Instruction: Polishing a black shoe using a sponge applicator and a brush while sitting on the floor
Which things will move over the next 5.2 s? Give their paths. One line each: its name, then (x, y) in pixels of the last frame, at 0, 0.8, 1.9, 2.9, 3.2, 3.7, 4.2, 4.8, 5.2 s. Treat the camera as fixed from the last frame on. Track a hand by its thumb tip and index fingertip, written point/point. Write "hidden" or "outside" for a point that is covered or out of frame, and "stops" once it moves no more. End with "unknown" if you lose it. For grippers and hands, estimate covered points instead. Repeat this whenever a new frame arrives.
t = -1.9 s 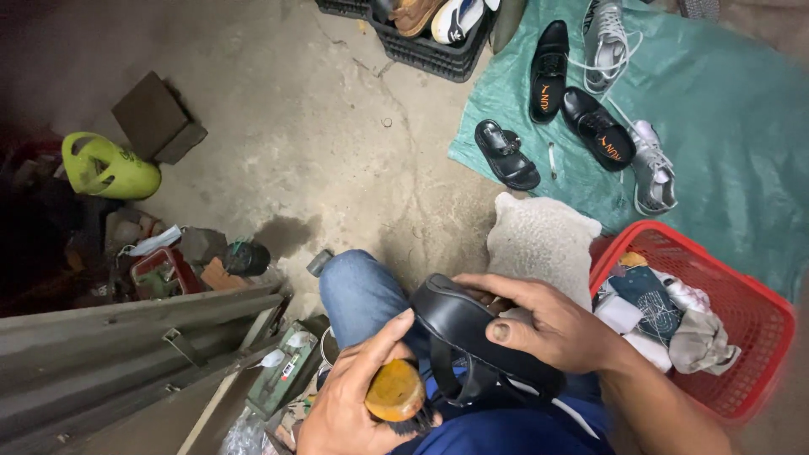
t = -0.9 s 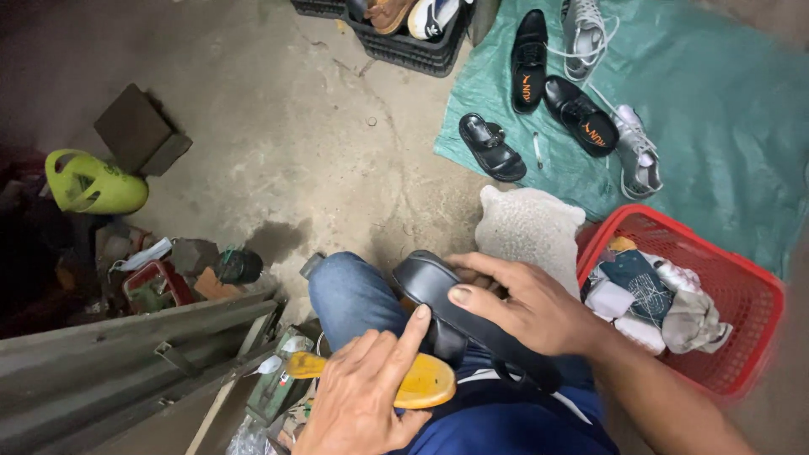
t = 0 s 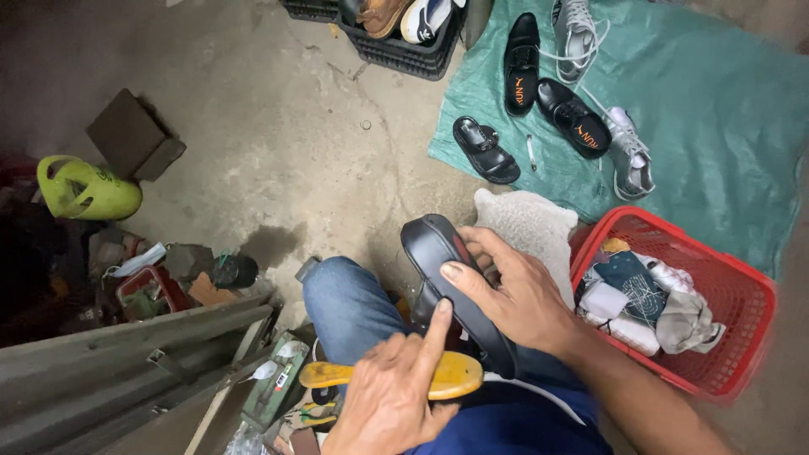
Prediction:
black leather sandal: (456, 297) (457, 284) (470, 263) (469, 302) (474, 308) (452, 300) (476, 320) (489, 307) (470, 299)
yellow wooden shoe brush: (404, 375) (414, 361) (412, 337) (400, 296) (404, 297) (383, 290) (380, 295) (397, 300) (398, 291)
left hand: (456, 404)/(442, 307) (466, 389)/(443, 288) (448, 363)/(397, 276) (435, 309)/(412, 257) (439, 316)/(418, 268) (399, 308)/(382, 265) (379, 315)/(374, 275) (418, 309)/(399, 280) (409, 300)/(398, 267)
right hand: (450, 271)/(455, 238) (458, 263)/(459, 229) (482, 216)/(469, 211) (462, 259)/(451, 237) (465, 269)/(446, 248) (461, 297)/(442, 248) (507, 270)/(479, 270) (492, 246)/(439, 281) (476, 255)/(429, 279)

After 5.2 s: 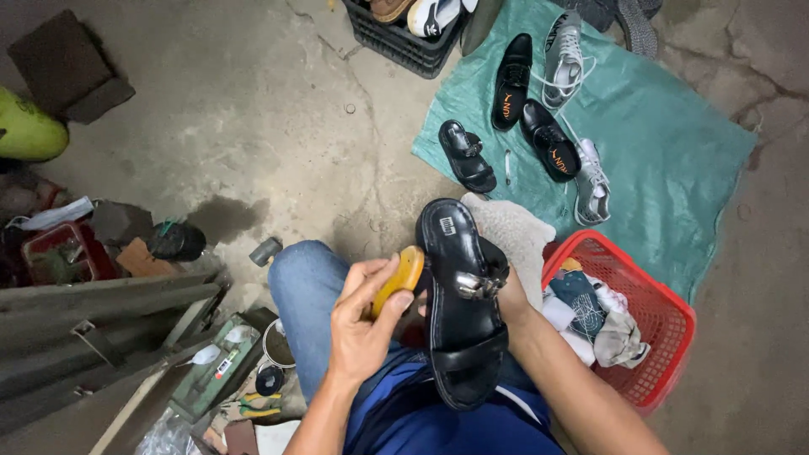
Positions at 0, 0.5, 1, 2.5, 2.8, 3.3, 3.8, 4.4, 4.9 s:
black leather sandal: (461, 301) (471, 303) (455, 332) (494, 207) (485, 227) (463, 244) (469, 252) (478, 245) (477, 300)
yellow wooden shoe brush: (396, 286) (404, 314) (380, 256) (433, 308) (417, 294) (419, 281) (434, 299) (453, 338) (417, 307)
left hand: (405, 296)/(398, 261) (419, 325)/(409, 287) (384, 276)/(371, 246) (444, 316)/(429, 283) (433, 312)/(422, 275) (451, 292)/(445, 260) (458, 308)/(449, 273) (492, 365)/(479, 317) (449, 330)/(448, 291)
right hand: (472, 258)/(422, 277) (484, 246)/(428, 280) (460, 254)/(413, 284) (557, 197)/(528, 172) (550, 191)/(498, 181) (498, 217)/(486, 192) (516, 220)/(488, 205) (532, 216)/(496, 202) (501, 249)/(456, 248)

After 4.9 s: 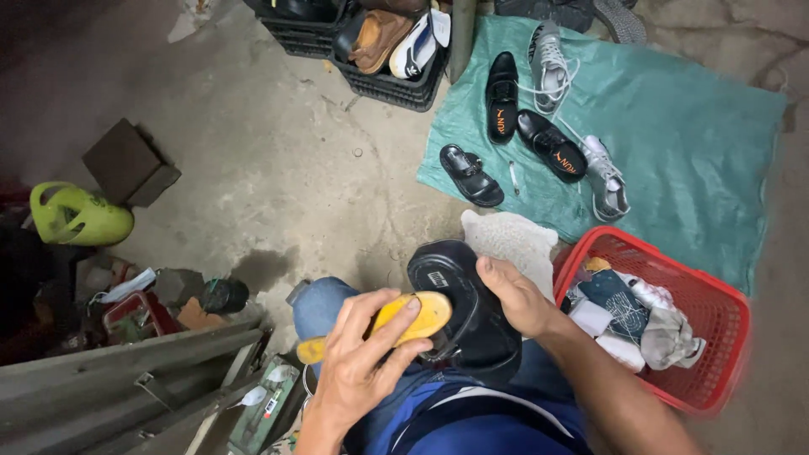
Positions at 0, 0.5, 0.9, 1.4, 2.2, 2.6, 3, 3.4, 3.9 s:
black leather sandal: (468, 312) (475, 333) (482, 267) (467, 270) (488, 249) (509, 255) (530, 281) (486, 290) (434, 304)
yellow wooden shoe brush: (392, 324) (395, 317) (398, 320) (441, 322) (430, 315) (467, 353) (442, 375) (460, 353) (372, 270)
left hand: (426, 342)/(416, 305) (432, 335)/(424, 301) (410, 331)/(400, 306) (448, 337)/(441, 305) (433, 332)/(424, 297) (472, 371)/(467, 339) (456, 393)/(449, 359) (478, 371)/(469, 338) (378, 288)/(371, 253)
right hand: (480, 260)/(444, 265) (462, 271)/(439, 296) (513, 207)/(477, 216) (502, 231)/(470, 228) (531, 200)/(495, 206) (570, 207)/(516, 203) (590, 230)/(521, 231) (519, 255)/(485, 230) (444, 279)/(427, 257)

